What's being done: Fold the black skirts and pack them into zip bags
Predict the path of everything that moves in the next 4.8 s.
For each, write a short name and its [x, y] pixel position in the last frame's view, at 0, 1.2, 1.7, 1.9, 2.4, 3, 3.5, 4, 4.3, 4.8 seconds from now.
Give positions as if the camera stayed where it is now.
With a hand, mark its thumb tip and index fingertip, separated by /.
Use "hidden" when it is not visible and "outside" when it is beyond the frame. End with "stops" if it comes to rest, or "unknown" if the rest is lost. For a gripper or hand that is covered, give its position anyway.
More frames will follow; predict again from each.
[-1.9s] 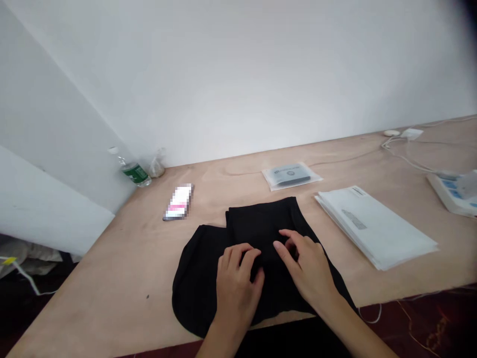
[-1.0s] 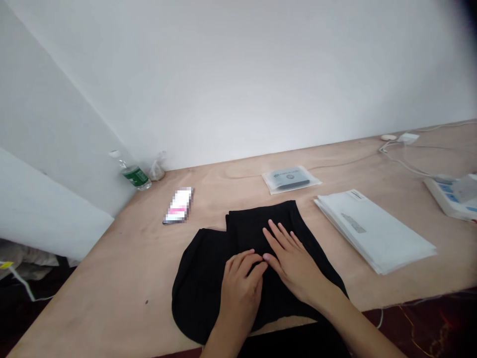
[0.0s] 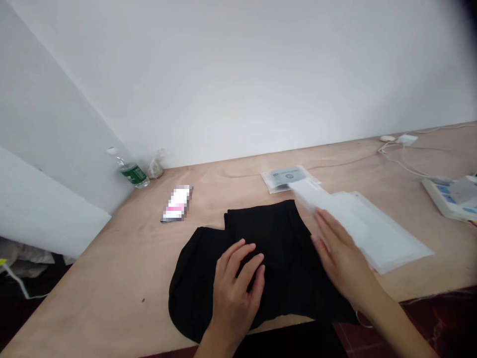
black skirt: [263, 251] [260, 259] [285, 262] [291, 250] [280, 249] [271, 243] [266, 241] [264, 243] [262, 245] [264, 247]
frosted zip bag with white label: [328, 211] [229, 217] [248, 216] [258, 218] [267, 225] [269, 236] [264, 239] [264, 241] [261, 243] [263, 249]
left hand: [256, 268]/[265, 256] [218, 258]/[220, 235] [237, 248]/[249, 225] [250, 255]/[264, 229] [256, 268]/[279, 233] [261, 277]/[284, 257] [260, 262]/[264, 256] [261, 274]/[271, 277] [240, 289]/[250, 288] [220, 286]/[226, 286]
right hand: [315, 239]/[312, 215] [258, 236]/[264, 226] [298, 257]/[292, 251] [300, 235]/[300, 227] [283, 233]/[271, 228] [277, 231]/[270, 228] [273, 246]/[261, 248] [246, 246]/[241, 226] [245, 280]/[241, 234] [234, 298]/[227, 295]

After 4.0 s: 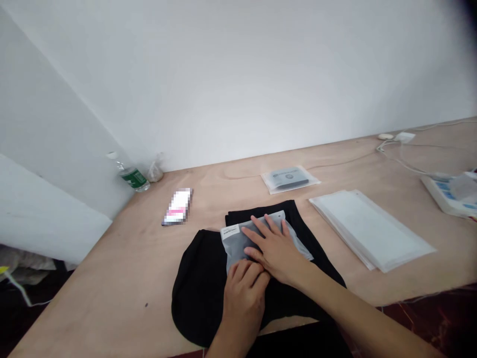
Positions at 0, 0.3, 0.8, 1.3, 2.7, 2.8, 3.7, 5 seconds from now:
black skirt: [265, 244] [263, 246] [265, 248] [262, 249] [261, 248] [261, 248] [259, 221] hidden
frosted zip bag with white label: [265, 242] [263, 244] [265, 247] [261, 248] [261, 248] [261, 248] [259, 221] [289, 174]
black skirt: [215, 273] [215, 273] [215, 273] [215, 273] [215, 273] [215, 273] [215, 273] [260, 268]
left hand: [263, 275]/[273, 278] [243, 290]/[253, 289] [222, 288]/[229, 288] [222, 286]/[228, 291] [273, 267]/[253, 229] [272, 268]/[252, 229] [221, 258]/[221, 232] [224, 221]/[226, 216]
right hand: [248, 247]/[242, 227] [247, 281]/[243, 235] [237, 300]/[230, 297] [270, 278]/[257, 282] [261, 267]/[260, 228] [261, 267]/[260, 227] [283, 212]/[278, 211] [285, 200]/[286, 197]

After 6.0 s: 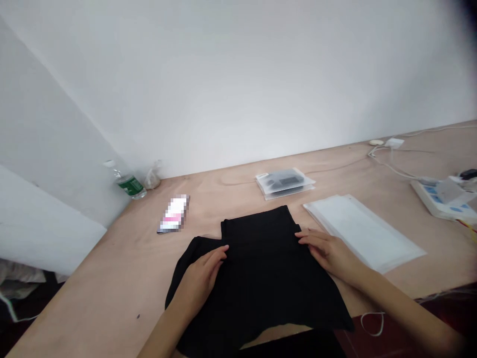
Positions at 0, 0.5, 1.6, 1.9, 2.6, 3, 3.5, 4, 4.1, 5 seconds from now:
black skirt: [262, 279] [257, 284] [254, 276] [249, 273] [257, 270] [263, 268] [252, 267] [259, 261] stops
left hand: [220, 263]/[229, 258] [214, 357]/[221, 324] [203, 262]/[200, 254] [195, 263]/[186, 257] [194, 265]/[189, 268] [262, 290]/[273, 289] [232, 264]/[207, 249] [255, 287]/[261, 272] [249, 291]/[258, 279] [290, 284]/[273, 242]
right hand: [314, 247]/[298, 245] [341, 305]/[322, 286] [314, 255]/[313, 237] [253, 291]/[242, 275] [225, 303]/[220, 277] [265, 261]/[264, 244] [272, 262]/[267, 255] [279, 257]/[280, 240] [279, 260]/[279, 241] [266, 267]/[260, 243]

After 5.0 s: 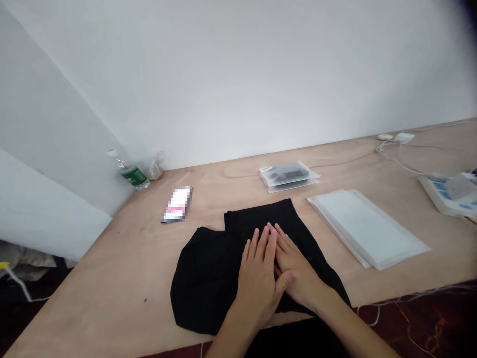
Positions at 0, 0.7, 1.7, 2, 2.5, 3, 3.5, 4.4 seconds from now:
black skirt: [265, 253] [265, 250] [264, 260] [262, 259] [278, 257] [276, 246] [268, 236] [261, 241]
frosted zip bag with logo: [373, 228] [293, 215] [239, 224] [234, 221] [244, 218] [252, 224] [264, 229] [260, 238]
left hand: [294, 275]/[277, 234] [279, 263]/[281, 241] [226, 255]/[237, 236] [225, 249]/[233, 231] [235, 247]/[245, 227] [252, 266]/[270, 231] [252, 268]/[279, 244] [254, 259]/[258, 263]
right hand: [269, 259]/[264, 235] [310, 250]/[287, 233] [272, 241]/[280, 234] [268, 242]/[276, 225] [287, 248]/[283, 246] [284, 234]/[271, 228] [274, 234]/[268, 222] [286, 251]/[276, 246]

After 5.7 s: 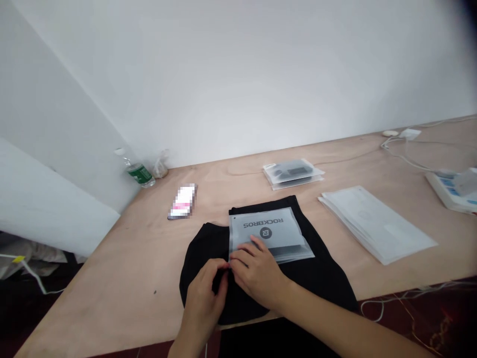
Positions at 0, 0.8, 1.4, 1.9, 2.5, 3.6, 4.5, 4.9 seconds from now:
black skirt: [270, 237] [274, 232] [270, 239] [269, 240] [267, 240] [288, 165] hidden hidden
frosted zip bag with logo: [268, 235] [272, 230] [269, 236] [269, 238] [268, 238] [287, 164] [292, 165] [292, 165]
black skirt: [302, 276] [302, 276] [302, 276] [302, 276] [302, 276] [302, 276] [302, 276] [270, 257]
left hand: [223, 272]/[229, 268] [232, 260]/[237, 255] [225, 267]/[230, 261] [286, 252]/[267, 219] [276, 255]/[256, 222] [235, 230]/[235, 218] [241, 232]/[240, 221] [237, 209]/[232, 207]
right hand: [234, 270]/[229, 269] [241, 262]/[238, 263] [320, 253]/[312, 256] [269, 245]/[264, 220] unknown

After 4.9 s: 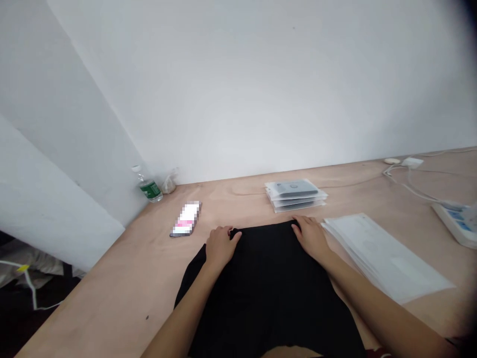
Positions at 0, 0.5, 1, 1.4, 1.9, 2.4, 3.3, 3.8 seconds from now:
black skirt: [270, 285] [270, 283] [269, 292] [265, 300] [265, 288] [263, 288] [263, 283] [271, 277]
left hand: [238, 230]/[234, 228] [234, 235]/[236, 234] [230, 264]/[239, 261] outside/[212, 337] [206, 280]/[206, 278] [208, 259]/[205, 264] [186, 285]/[183, 290] [236, 271]/[235, 271]
right hand: [295, 223]/[291, 217] [308, 230]/[302, 227] [320, 262]/[303, 253] outside/[337, 326] [328, 266]/[322, 268] [316, 261]/[318, 246] [236, 312]/[232, 282] [254, 277]/[247, 261]

